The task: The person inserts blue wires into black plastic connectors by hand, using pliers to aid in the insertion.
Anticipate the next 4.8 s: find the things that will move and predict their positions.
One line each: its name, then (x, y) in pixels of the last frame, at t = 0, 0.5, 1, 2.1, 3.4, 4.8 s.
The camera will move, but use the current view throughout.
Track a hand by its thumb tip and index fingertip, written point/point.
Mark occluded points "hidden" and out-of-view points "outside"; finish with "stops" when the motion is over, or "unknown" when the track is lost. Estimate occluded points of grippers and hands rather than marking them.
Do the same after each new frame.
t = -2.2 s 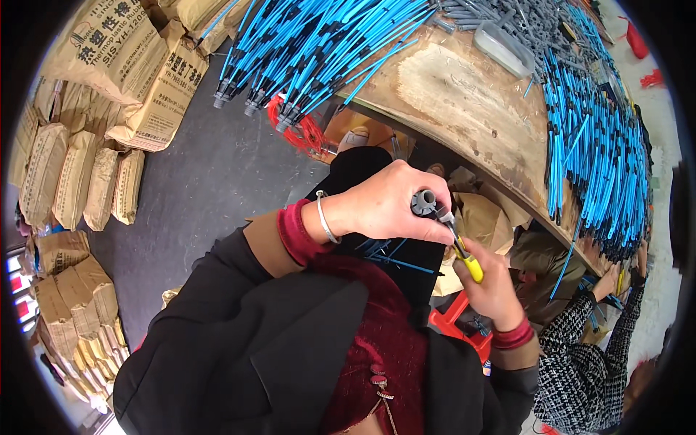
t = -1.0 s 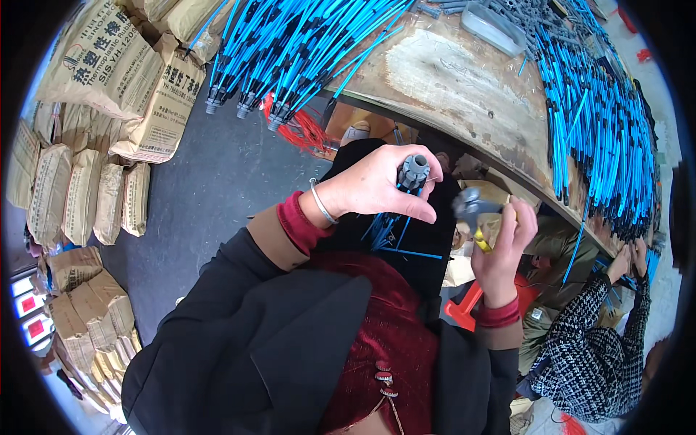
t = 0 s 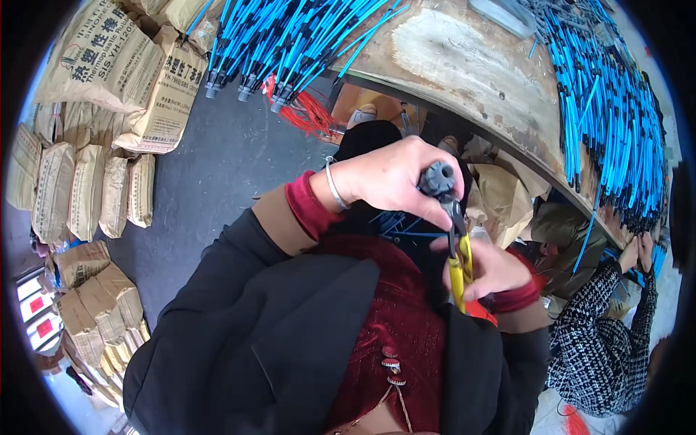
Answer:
yellow-handled pliers: (459, 248) (458, 254) (463, 248) (450, 264) (503, 156) (514, 96)
bundle of blue ribs joined to a gray hub: (419, 201) (418, 215) (418, 210) (412, 225) (394, 183) (512, 212)
left hand: (436, 231)/(452, 199) (432, 237)/(449, 206) (441, 237)/(457, 202) (426, 250)/(449, 217) (420, 192)/(446, 136) (401, 131)/(422, 138)
right hand: (464, 295)/(445, 243) (475, 298)/(444, 261) (474, 299)/(450, 255) (474, 305)/(437, 274) (505, 200)/(521, 164) (523, 248)/(564, 198)

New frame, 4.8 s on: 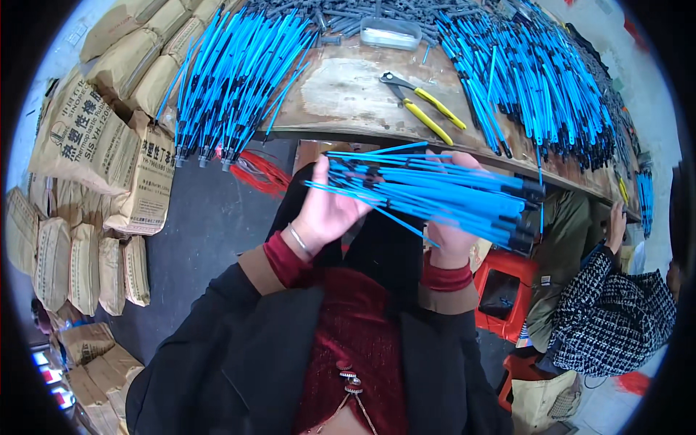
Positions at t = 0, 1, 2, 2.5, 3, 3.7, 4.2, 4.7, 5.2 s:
bundle of blue ribs joined to a gray hub: (430, 194) (361, 224) (359, 234) (355, 229) (355, 224) (362, 191) (333, 212) (344, 219) (345, 216)
left hand: (324, 162)/(343, 163) (343, 236)/(349, 220) (345, 221)/(343, 225) (348, 213)/(346, 222) (347, 211)/(347, 220) (356, 193)/(361, 182) (333, 216)/(336, 203) (340, 219)/(348, 206) (345, 206)/(347, 194)
right hand: (436, 213)/(468, 159) (347, 233)/(359, 186) (370, 228)/(381, 194) (365, 213)/(381, 185) (367, 208)/(383, 182) (369, 180)/(390, 164) (375, 218)/(413, 157) (351, 222)/(351, 220) (354, 245)/(353, 220)

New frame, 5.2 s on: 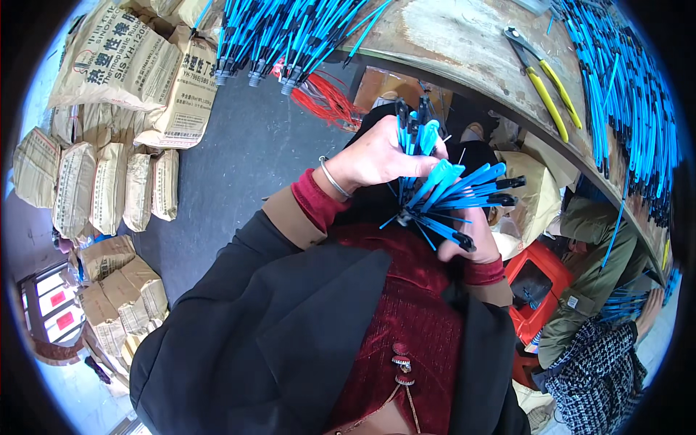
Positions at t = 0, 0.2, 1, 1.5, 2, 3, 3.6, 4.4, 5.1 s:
bundle of blue ribs joined to a gray hub: (432, 179) (440, 188) (460, 173) (466, 175) (457, 169) (413, 193) (424, 195) (431, 177) (437, 200)
gray plastic notched connector: hidden hidden hidden hidden hidden (431, 146) (431, 186) (444, 165) (446, 188)
left hand: (439, 172)/(442, 154) (447, 188)/(453, 173) (471, 176)/(463, 166) (495, 80)/(498, 43) outside (416, 156)/(438, 129) (420, 179)/(449, 162) (412, 182)/(443, 166) (439, 203)/(453, 184)
right hand: (432, 217)/(436, 184) (427, 218)/(437, 189) (446, 185)/(459, 174) (460, 187)/(474, 179) (448, 180)/(452, 160) (409, 211)/(410, 179) (417, 207)/(428, 184) (422, 193)/(444, 167) (457, 212)/(455, 198)

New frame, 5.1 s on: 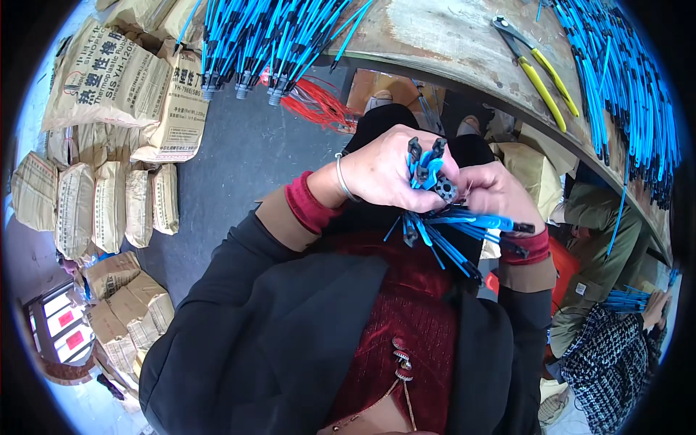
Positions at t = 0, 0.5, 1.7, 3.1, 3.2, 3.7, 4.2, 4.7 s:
bundle of blue ribs joined to a gray hub: (435, 203) (443, 207) (442, 214) (435, 183) (436, 184) (443, 180) (450, 177) (458, 171)
gray plastic notched connector: (444, 190) (453, 194) (446, 204) (437, 173) (436, 175) (443, 168) (446, 174) (456, 168)
left hand: (438, 206)/(451, 186) (440, 211)/(460, 188) (449, 184)/(488, 150) (437, 196)/(421, 164) (435, 196)/(424, 162) (452, 189)/(449, 163) (452, 190)/(451, 154) (459, 183)/(458, 143)
right hand: (457, 214)/(454, 199) (447, 213)/(457, 198) (438, 230)/(427, 183) (433, 195)/(440, 170) (435, 196)/(441, 173) (442, 192)/(447, 177) (460, 177)/(461, 163) (466, 181)/(469, 178)

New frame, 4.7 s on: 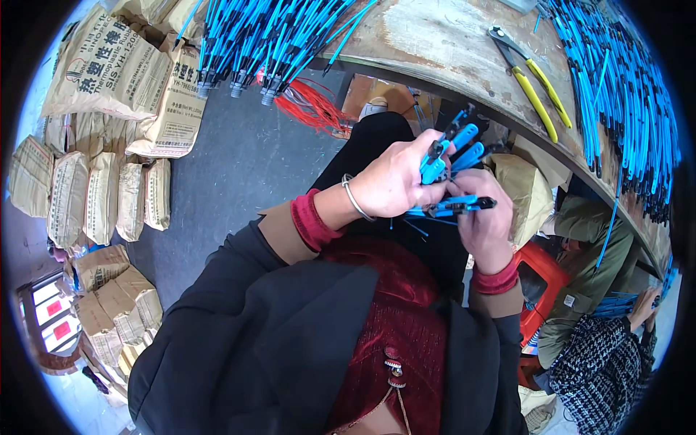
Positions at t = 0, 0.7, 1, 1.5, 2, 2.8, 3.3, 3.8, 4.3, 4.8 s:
yellow-handled pliers: (525, 74) (525, 74) (524, 67) (541, 200) (493, 211) (462, 253) (464, 244) (469, 227) (467, 223) (466, 250)
bundle of blue ribs joined to a gray hub: (446, 177) (446, 192) (438, 184) (424, 181) (434, 188) (436, 202) (434, 196) (432, 187) (433, 189) (436, 202)
gray plastic notched connector: (444, 174) (443, 188) (428, 182) (415, 175) (426, 187) (428, 203) (426, 193) (423, 183) (426, 184) (428, 201)
left hand: (446, 189)/(447, 149) (441, 205)/(450, 178) (432, 207)/(444, 182) (432, 201)/(432, 178) (436, 217)/(447, 184) (426, 237)/(446, 207) (426, 221)/(441, 194) (426, 215)/(442, 184) (435, 220)/(443, 189) (424, 233)/(441, 202)
right hand: (454, 188)/(456, 185) (463, 188)/(453, 198) (542, 96)/(557, 85) (511, 209)/(513, 161) (491, 220)/(493, 210) (472, 290)/(447, 244) (476, 292)/(449, 249) (474, 265)/(470, 213) (473, 259)/(478, 202) (474, 285)/(458, 251)

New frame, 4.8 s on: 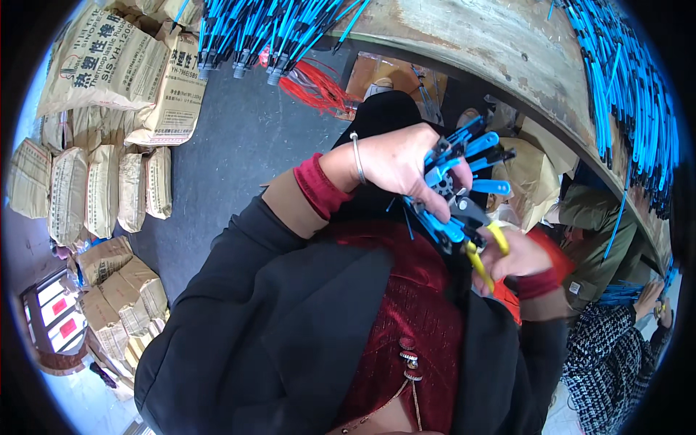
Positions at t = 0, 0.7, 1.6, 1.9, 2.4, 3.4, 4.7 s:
yellow-handled pliers: (478, 237) (479, 210) (587, 198) (583, 125) (559, 25) (546, 23) (546, 23)
bundle of blue ribs joined to a gray hub: (449, 187) (441, 170) (432, 134) outside outside hidden hidden
gray plastic notched connector: (443, 186) (434, 159) (435, 113) hidden hidden hidden hidden
left hand: (439, 219)/(456, 188) (442, 195)/(451, 166) (454, 149)/(452, 108) unknown
right hand: (486, 272)/(469, 237) (484, 229)/(484, 212) (562, 214)/(555, 204) (565, 158)/(562, 135) (533, 64)/(553, 44) (625, 83)/(626, 91) (596, 65)/(593, 68)

